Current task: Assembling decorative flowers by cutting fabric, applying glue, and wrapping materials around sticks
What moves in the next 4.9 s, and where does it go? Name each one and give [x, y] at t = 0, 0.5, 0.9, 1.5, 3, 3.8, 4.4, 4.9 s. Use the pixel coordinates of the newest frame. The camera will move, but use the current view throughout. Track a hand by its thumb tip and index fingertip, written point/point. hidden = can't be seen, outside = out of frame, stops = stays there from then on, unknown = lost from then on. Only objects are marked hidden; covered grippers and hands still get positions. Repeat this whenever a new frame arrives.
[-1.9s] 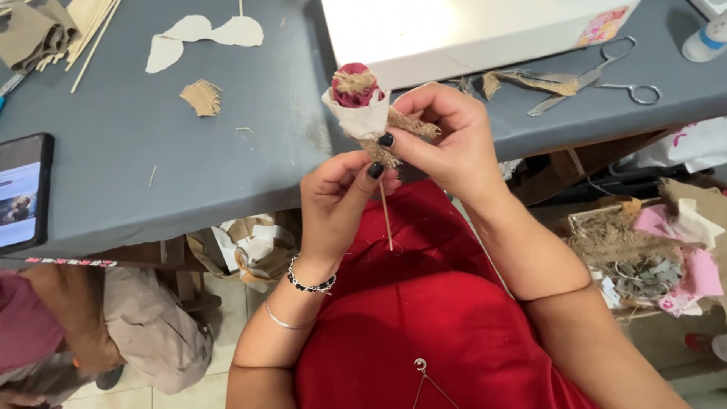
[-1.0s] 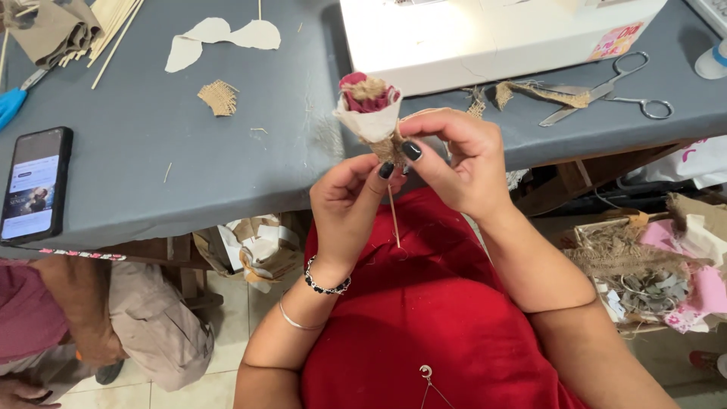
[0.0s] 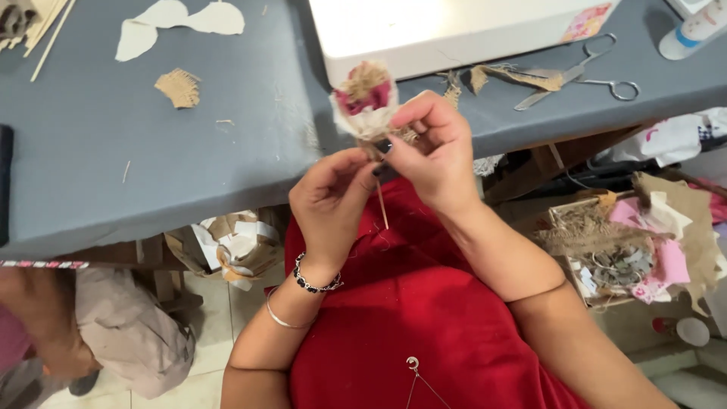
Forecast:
red and white fabric flower on a stick: [366, 110] [344, 143] [347, 151] [380, 146] [369, 148] [364, 149] [363, 143] [384, 126]
burlap wrapping strip: [384, 143] [379, 165] [366, 175] hidden [381, 177] [375, 180] [376, 170] [380, 164]
left hand: [379, 166]/[364, 154] [357, 174]/[343, 159] [361, 180]/[338, 145] [369, 181]/[355, 134] [368, 186]/[362, 154] [356, 185]/[366, 165] [370, 185]/[359, 146] [369, 182]/[363, 150]
right hand: [379, 137]/[394, 120] [368, 169]/[375, 153] [373, 181]/[377, 161] [397, 164]/[407, 148] [391, 183]/[395, 165] [387, 184]/[392, 167] [389, 173]/[395, 159] [391, 168]/[403, 150]

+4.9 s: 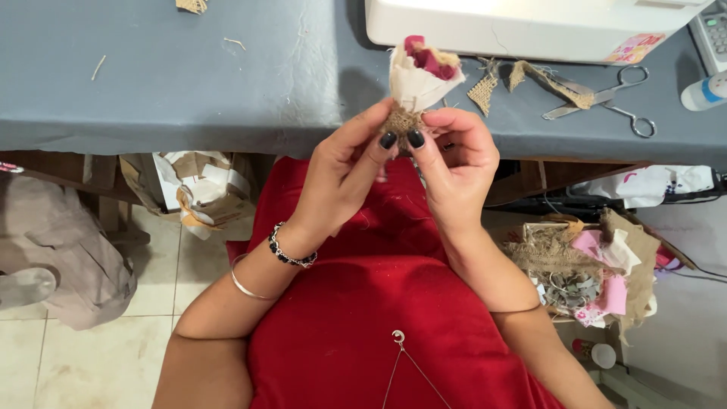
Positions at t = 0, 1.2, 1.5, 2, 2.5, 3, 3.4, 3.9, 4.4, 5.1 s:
red and white fabric flower on a stick: [420, 82] [402, 90] [398, 96] [399, 95] [416, 96] [435, 90] [427, 85] [431, 79] [445, 87] [431, 97]
burlap wrapping strip: [403, 123] [402, 129] [389, 138] [405, 135] [427, 130] [435, 127] [437, 124] [424, 117] [419, 122] [412, 138]
left hand: [388, 140]/[390, 103] [380, 138]/[388, 125] [376, 141]/[365, 109] [377, 139]/[380, 127] [381, 138]/[379, 125] [389, 145]/[390, 122] [386, 140]/[389, 128] [394, 134]/[389, 126] [396, 146]/[393, 123] [407, 151]/[411, 145]
right hand: [414, 131]/[431, 115] [418, 125]/[460, 86] [403, 126]/[405, 116] [414, 119]/[416, 110] [387, 131]/[438, 82] [415, 123]/[455, 68] [419, 111]/[461, 62] [406, 127]/[455, 70] [431, 123]/[453, 60] [422, 130]/[436, 62]

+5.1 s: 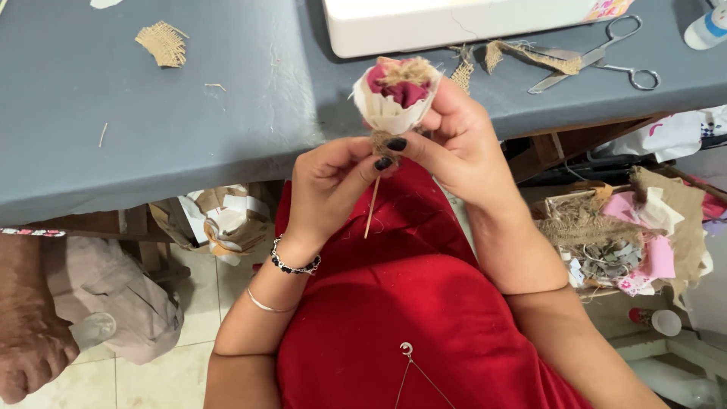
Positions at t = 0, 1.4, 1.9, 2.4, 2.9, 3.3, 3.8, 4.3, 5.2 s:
red and white fabric flower on a stick: [395, 102] [381, 88] [369, 86] [368, 86] [350, 75] [355, 66] [319, 55] [331, 61] [335, 65]
burlap wrapping strip: [385, 145] [383, 133] [371, 124] [373, 123] [365, 113] [367, 107] [347, 96] [355, 109] [366, 106]
left hand: [383, 158]/[388, 151] [372, 144]/[358, 100] [370, 137]/[369, 119] [372, 131]/[369, 113] [369, 121]/[360, 117] [377, 120]/[368, 117] [359, 102]/[363, 110] [353, 107]/[353, 106] [374, 110]/[367, 97]
right hand: [391, 137]/[394, 68] [391, 127]/[445, 40] [387, 125]/[438, 59] [391, 124]/[431, 78] [383, 130]/[417, 78] [381, 122]/[435, 69] [368, 142]/[371, 127] [362, 152]/[362, 143] [398, 136]/[404, 116]

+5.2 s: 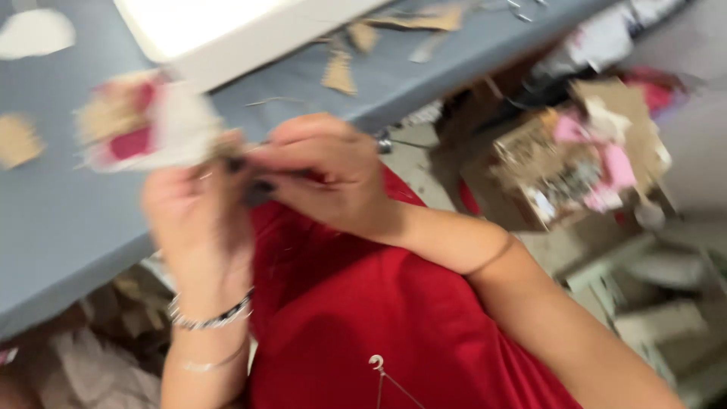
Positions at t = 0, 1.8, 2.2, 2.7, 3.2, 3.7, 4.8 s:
red and white fabric flower on a stick: [159, 125] [172, 148] [104, 201] [98, 239] [147, 196] [193, 190] [289, 185]
burlap wrapping strip: [227, 148] [204, 145] [169, 208] [158, 233] [203, 198] hidden [313, 206]
short piece of jute twine: [282, 100] [282, 100] [282, 100] [282, 100] [282, 100] [272, 81] hidden
left hand: [235, 149]/[226, 137] [207, 164]/[205, 160] [188, 212]/[174, 197] [177, 237]/[164, 232] [212, 210]/[169, 175] [231, 203]/[211, 170] [312, 216]/[321, 194]
right hand: [265, 172]/[257, 153] [249, 175]/[240, 175] [373, 137]/[382, 133] [677, 96]/[615, 101] [392, 97]/[386, 91] [296, 78]/[297, 80] [296, 185]/[287, 163]

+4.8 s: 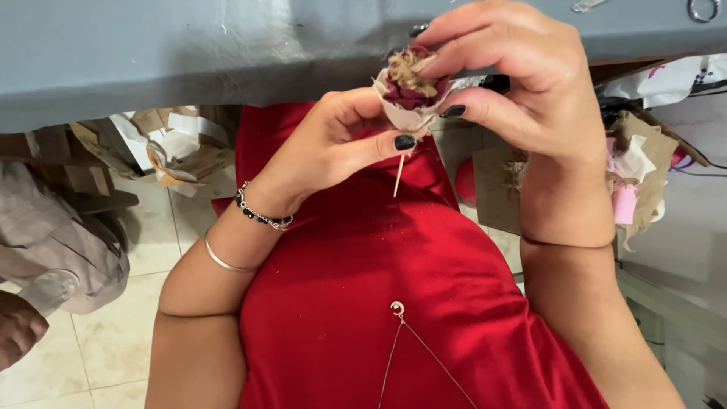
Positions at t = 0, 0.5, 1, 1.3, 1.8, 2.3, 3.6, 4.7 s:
red and white fabric flower on a stick: [411, 95] [418, 92] [422, 91] [406, 78] [391, 67] [399, 72] [390, 94] [381, 52]
burlap wrapping strip: [413, 132] [412, 132] [415, 131] [409, 119] [398, 110] [398, 115] hidden [386, 103]
left hand: [410, 142]/[426, 123] [411, 139]/[420, 125] [413, 132]/[420, 124] [406, 125]/[418, 110] [395, 122]/[410, 100] [390, 122]/[387, 101] [394, 126]/[386, 112] [382, 106]/[379, 100]
right hand: [447, 100]/[430, 68] [452, 92]/[430, 69] [460, 87]/[439, 68] [476, 81]/[483, 77] [396, 134]/[391, 133] [394, 132]/[391, 115] [380, 137]/[393, 136] [394, 123]/[404, 112]

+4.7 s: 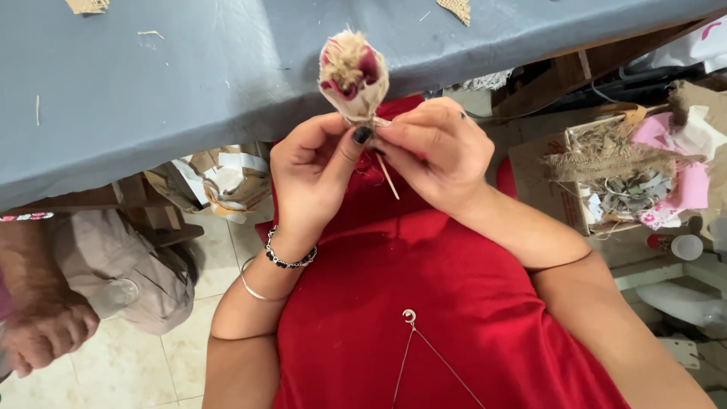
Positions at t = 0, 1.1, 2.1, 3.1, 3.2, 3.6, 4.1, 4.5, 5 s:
red and white fabric flower on a stick: [353, 82] [382, 105] [392, 69] [354, 75] [351, 74] [382, 45] [354, 60] [349, 53] [326, 59]
burlap wrapping strip: [366, 125] hidden [381, 114] [359, 119] [358, 116] [375, 102] [362, 110] [360, 97] [348, 110]
left hand: [363, 129]/[360, 123] [377, 144]/[371, 131] [367, 138]/[357, 122] [364, 130]/[355, 113] [360, 126]/[354, 111] [362, 133]/[353, 105] [356, 123]/[353, 110] [356, 121]/[351, 109] [351, 126]/[346, 123]
right hand: [376, 142]/[381, 132] [383, 138]/[391, 138] [376, 142]/[405, 104] [365, 155]/[388, 121] [362, 157]/[384, 124] [374, 146]/[398, 110] [366, 145]/[380, 115] [376, 120]/[374, 111] [375, 141]/[366, 123]

